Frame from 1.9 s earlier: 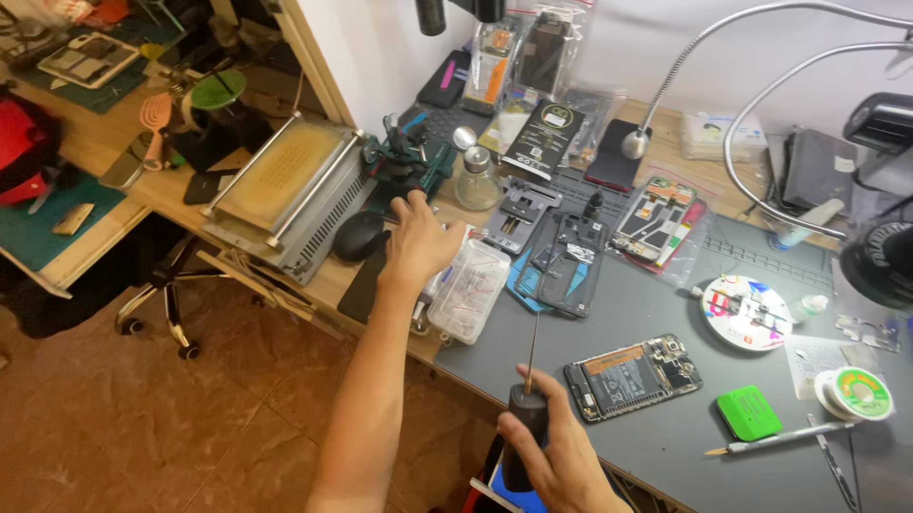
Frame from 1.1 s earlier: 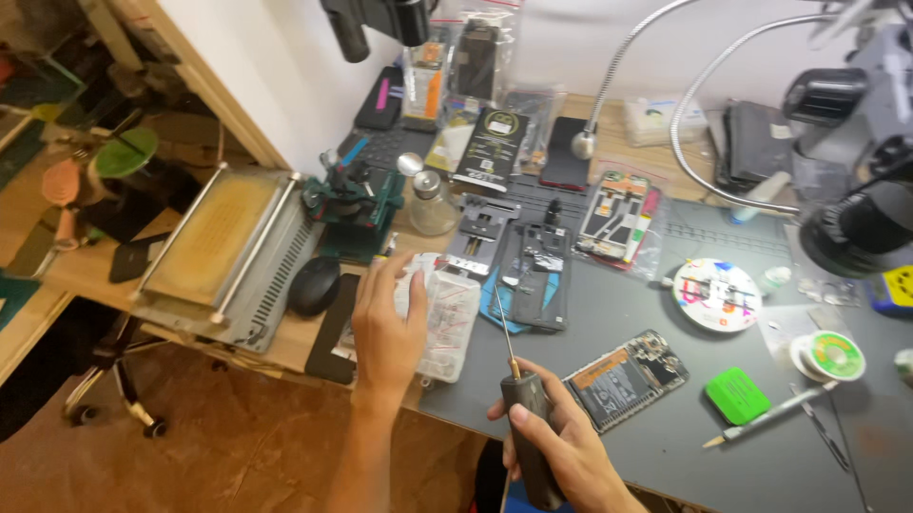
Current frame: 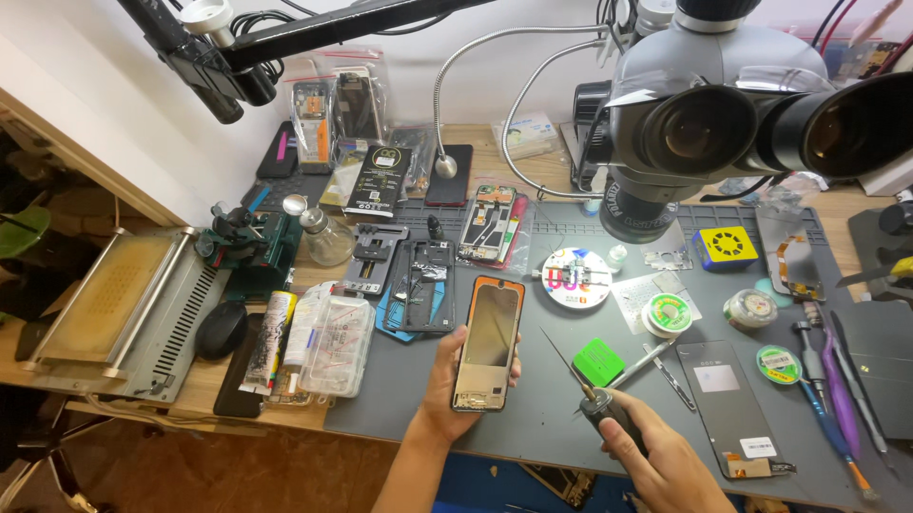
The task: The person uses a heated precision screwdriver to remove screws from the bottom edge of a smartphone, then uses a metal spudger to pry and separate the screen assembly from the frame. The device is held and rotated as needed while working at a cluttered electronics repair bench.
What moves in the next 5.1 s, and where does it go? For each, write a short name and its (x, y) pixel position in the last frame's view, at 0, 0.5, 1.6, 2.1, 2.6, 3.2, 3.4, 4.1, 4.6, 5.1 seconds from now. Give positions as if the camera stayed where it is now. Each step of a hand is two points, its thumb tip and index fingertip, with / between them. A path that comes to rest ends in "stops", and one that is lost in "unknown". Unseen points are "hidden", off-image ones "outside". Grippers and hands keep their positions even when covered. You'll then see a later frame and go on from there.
smartphone frame without screen: (488, 343) (484, 355) (483, 360) stops
dark electric screwdriver with long thin shaft: (615, 422) (607, 384) (627, 392) stops
left hand: (464, 326)/(514, 322) (465, 338)/(514, 339) stops
right hand: (610, 421)/(598, 395) (595, 394)/(605, 349) (614, 404)/(613, 352) (614, 400)/(611, 350) (617, 397)/(613, 348) (615, 402)/(611, 352) (617, 396)/(612, 350) (619, 402)/(613, 354) (611, 406)/(606, 359) (615, 400)/(610, 354)

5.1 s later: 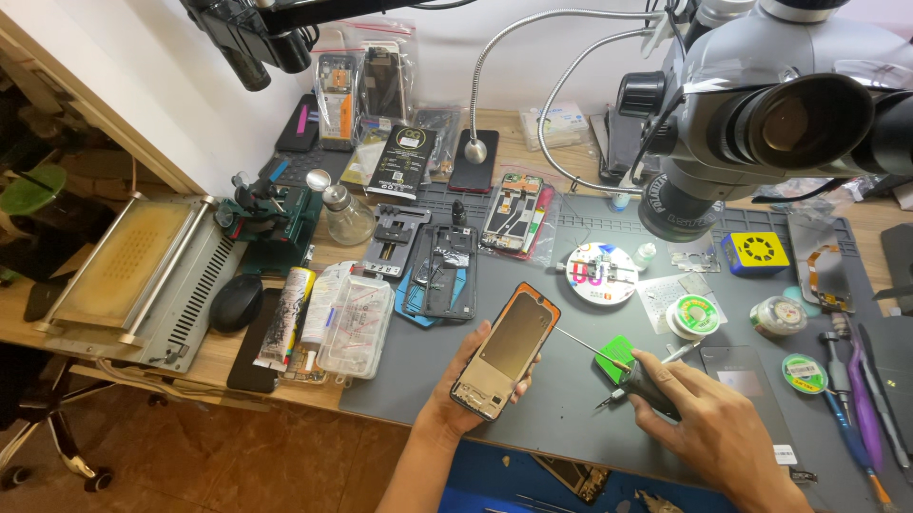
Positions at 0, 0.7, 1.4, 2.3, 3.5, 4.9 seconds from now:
dark electric screwdriver with long thin shaft: (649, 390) (650, 392) (646, 393) (647, 395) (643, 403) (640, 413)
right hand: (638, 398)/(637, 352) (638, 399)/(636, 355) (633, 399)/(632, 356) (635, 402)/(634, 357) (627, 407)/(631, 368) (625, 417)/(629, 375)

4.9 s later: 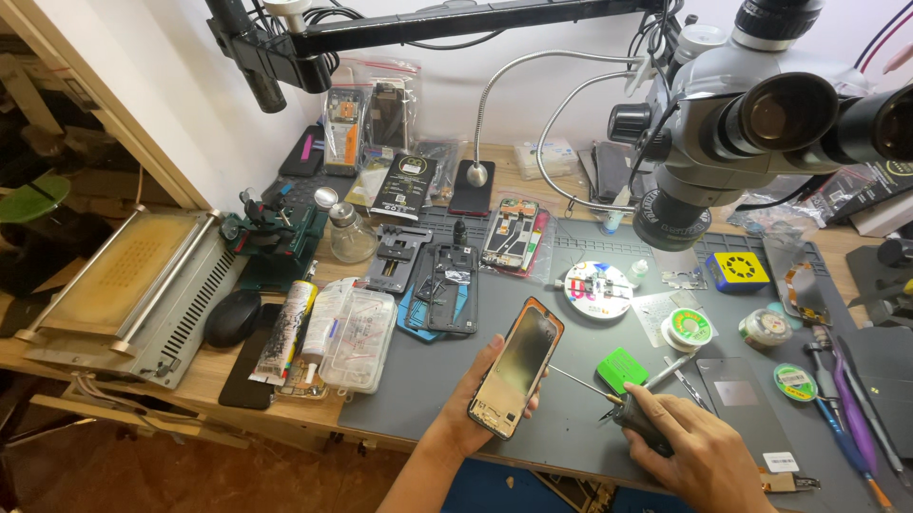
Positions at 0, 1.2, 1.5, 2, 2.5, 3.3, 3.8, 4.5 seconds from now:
dark electric screwdriver with long thin shaft: (646, 425) (642, 429) (642, 429) (641, 433) (642, 431) (642, 438) stops
left hand: (497, 338)/(545, 351) (495, 336)/(542, 357) (496, 337)/(544, 355) (498, 338)/(540, 344) (498, 337)/(540, 341) (494, 336)/(538, 339) stops
right hand: (631, 430)/(633, 386) (630, 435)/(628, 392) (629, 437)/(629, 392) (629, 441)/(625, 399) (630, 439)/(627, 395) (626, 450)/(619, 405) (621, 458)/(614, 410) (619, 459)/(613, 413)

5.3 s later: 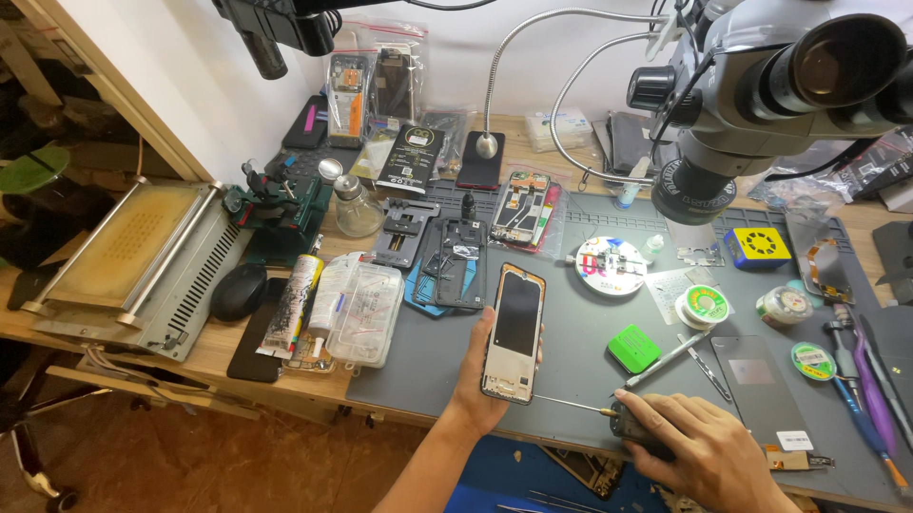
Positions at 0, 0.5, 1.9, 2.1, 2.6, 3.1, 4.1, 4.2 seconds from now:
smartphone frame without screen: (514, 333) (505, 327) (492, 327) (498, 328) (507, 331) stops
dark electric screwdriver with long thin shaft: (646, 426) (644, 427) (641, 435) (640, 436) (638, 435) (635, 434) (625, 432) (625, 432)
left hand: (487, 307)/(537, 310) (471, 310)/(522, 309) (458, 316)/(510, 305) (461, 313)/(515, 304) (472, 312)/(527, 307) stops
right hand: (627, 441)/(620, 395) (626, 440)/(619, 391) (624, 442)/(619, 397) (626, 446)/(618, 398) (625, 449)/(613, 398) (624, 450)/(611, 399) (610, 447)/(599, 398) (610, 447)/(599, 398)

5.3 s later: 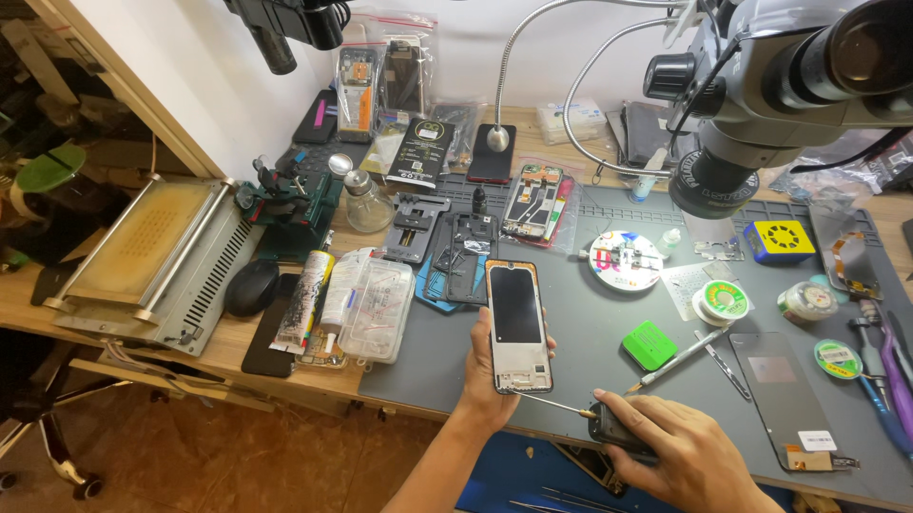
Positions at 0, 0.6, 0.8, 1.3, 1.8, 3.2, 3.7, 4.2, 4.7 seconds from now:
smartphone frame without screen: (518, 326) (514, 326) (504, 323) (500, 321) (488, 319) (505, 316) (523, 324) (526, 325) (517, 321)
dark electric screwdriver with long thin shaft: (626, 429) (620, 433) (618, 442) (613, 448) (605, 463) (644, 405) stops
left hand: (483, 309)/(540, 312) (480, 311)/(532, 307) (471, 313)/(518, 302) (466, 313)/(518, 305) (461, 321)/(511, 323) (501, 332)/(507, 299) (513, 335)/(533, 305) (505, 323)/(544, 315) (487, 313)/(531, 304)
right hand: (612, 444)/(601, 394) (609, 448)/(596, 397) (607, 454)/(596, 403) (603, 459)/(592, 407) (596, 478)/(587, 420) (544, 392)/(540, 382) (544, 405)/(547, 411) (541, 402)/(543, 409) (536, 462)/(556, 468)

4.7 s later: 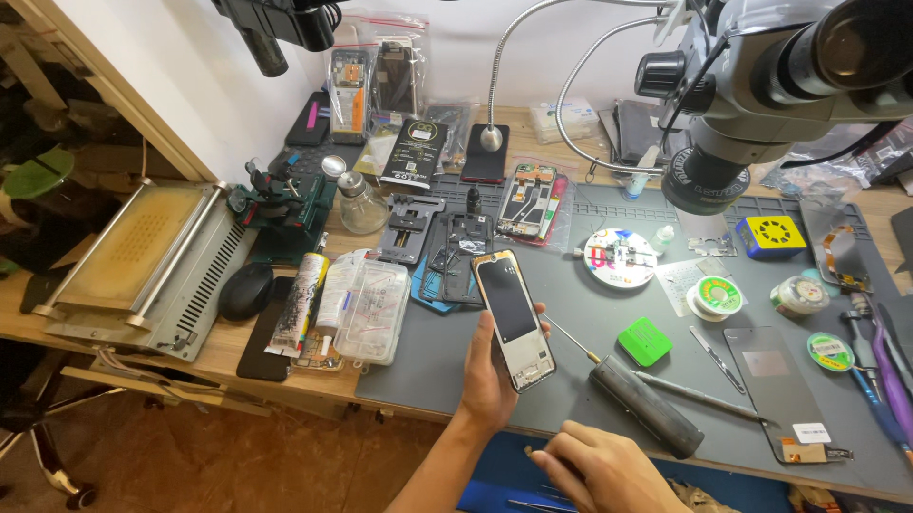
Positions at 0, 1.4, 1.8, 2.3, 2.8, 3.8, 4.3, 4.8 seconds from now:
smartphone frame without screen: (514, 319) (525, 318) (525, 318) (528, 320) (522, 317) (517, 314) (535, 322) (542, 331)
left hand: (484, 313)/(528, 303) (519, 328)/(531, 301) (517, 327)/(533, 301) (517, 330)/(540, 305) (502, 319)/(538, 309) (499, 316)/(526, 302) (513, 320)/(549, 317) (517, 321)/(561, 325)
right hand: (535, 460)/(555, 466) (541, 405)/(544, 400) (538, 399)/(538, 398) (540, 401)/(540, 402) (537, 404)/(536, 405) (531, 394)/(534, 392) (529, 403)/(530, 408) (519, 407)/(524, 407)

